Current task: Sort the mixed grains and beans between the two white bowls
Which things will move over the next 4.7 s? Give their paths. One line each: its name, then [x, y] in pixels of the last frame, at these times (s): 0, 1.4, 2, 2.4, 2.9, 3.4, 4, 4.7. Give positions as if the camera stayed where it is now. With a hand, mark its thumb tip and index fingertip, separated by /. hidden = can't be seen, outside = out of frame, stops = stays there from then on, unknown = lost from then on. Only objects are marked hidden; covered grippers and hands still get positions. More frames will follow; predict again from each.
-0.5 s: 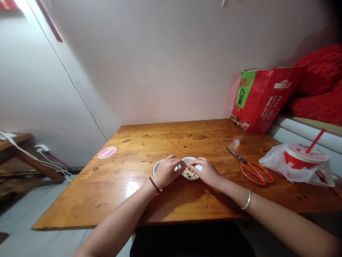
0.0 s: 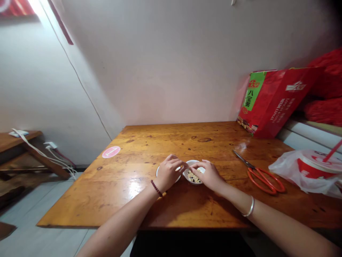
right hand: [190, 168]/[189, 172] [194, 165]/[193, 168] [194, 164]/[195, 168] [194, 164]/[195, 168] [193, 165]/[195, 170] [193, 167]/[195, 171] stops

